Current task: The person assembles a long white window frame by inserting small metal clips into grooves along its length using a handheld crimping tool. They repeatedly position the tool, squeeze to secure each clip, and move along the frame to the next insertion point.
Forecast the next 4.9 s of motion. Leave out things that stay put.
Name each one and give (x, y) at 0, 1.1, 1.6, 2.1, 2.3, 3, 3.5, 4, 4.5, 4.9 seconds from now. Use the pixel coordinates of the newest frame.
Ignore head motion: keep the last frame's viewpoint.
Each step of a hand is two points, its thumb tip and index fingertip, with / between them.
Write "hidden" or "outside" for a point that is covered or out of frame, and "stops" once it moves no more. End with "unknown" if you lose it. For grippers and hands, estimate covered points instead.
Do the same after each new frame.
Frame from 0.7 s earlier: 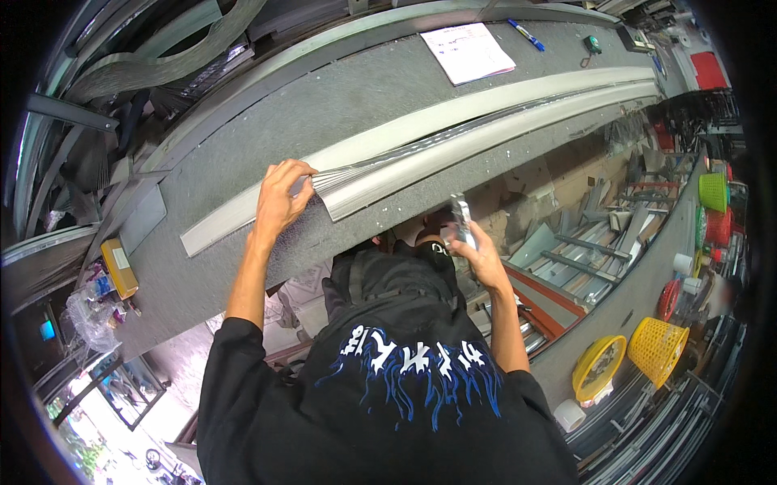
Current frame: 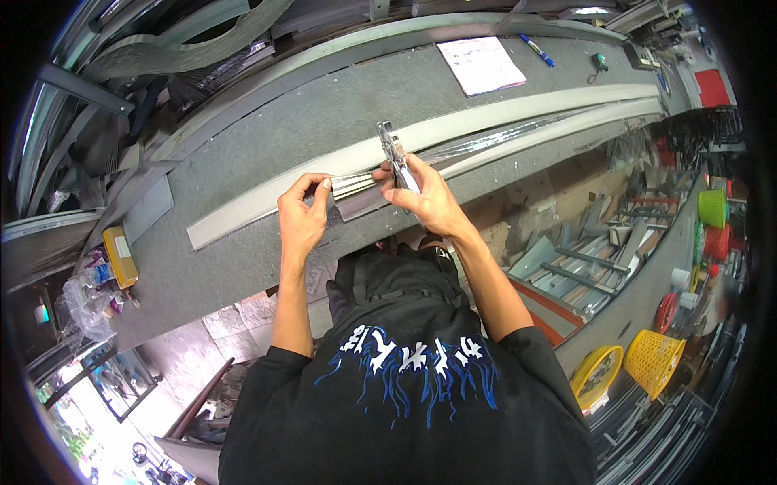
metal crimping tool: (396, 158) (391, 191) (397, 206) (389, 222) (388, 223) (381, 221) (379, 222) (377, 222) (376, 219) (384, 226)
left hand: (326, 181)/(328, 180) (358, 200)/(366, 200) (358, 196)/(368, 198) (360, 203)/(364, 197) (361, 205)/(365, 198) (359, 208)/(364, 203) stops
right hand: (387, 196)/(383, 167) (381, 224)/(377, 188) (391, 238)/(400, 205) (385, 248)/(389, 237) (385, 247)/(390, 236) (377, 243)/(384, 228) (372, 244)/(378, 232) (369, 247)/(377, 230) (367, 247)/(366, 237) (378, 244)/(370, 224)

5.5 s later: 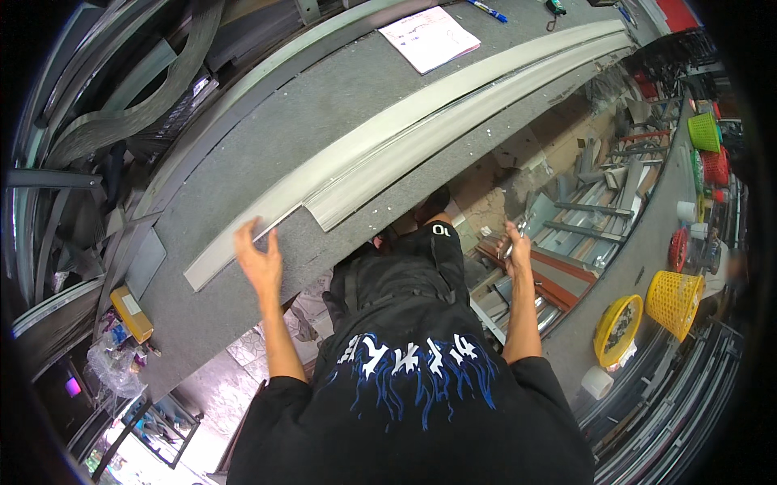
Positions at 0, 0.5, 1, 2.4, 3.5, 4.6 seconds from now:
metal crimping tool: (515, 238) (473, 278) (466, 276) (506, 210) (625, 92) (618, 18)
shorter bundle of white slats: (452, 125) (452, 125) (452, 125) (452, 125) (452, 125) (505, 96)
longer stack of white slats: (384, 125) (373, 106) (521, 43) stops
left hand: (272, 230)/(256, 218) (241, 212)/(222, 196) (381, 191)/(374, 168) (713, 143)/(705, 142) (591, 56)/(586, 39) (609, 48)/(603, 41)
right hand: (506, 229)/(506, 224) (468, 276)/(463, 281) (459, 273)/(456, 280) (506, 214)/(504, 223) (623, 89)/(621, 98) (615, 18)/(620, 19)

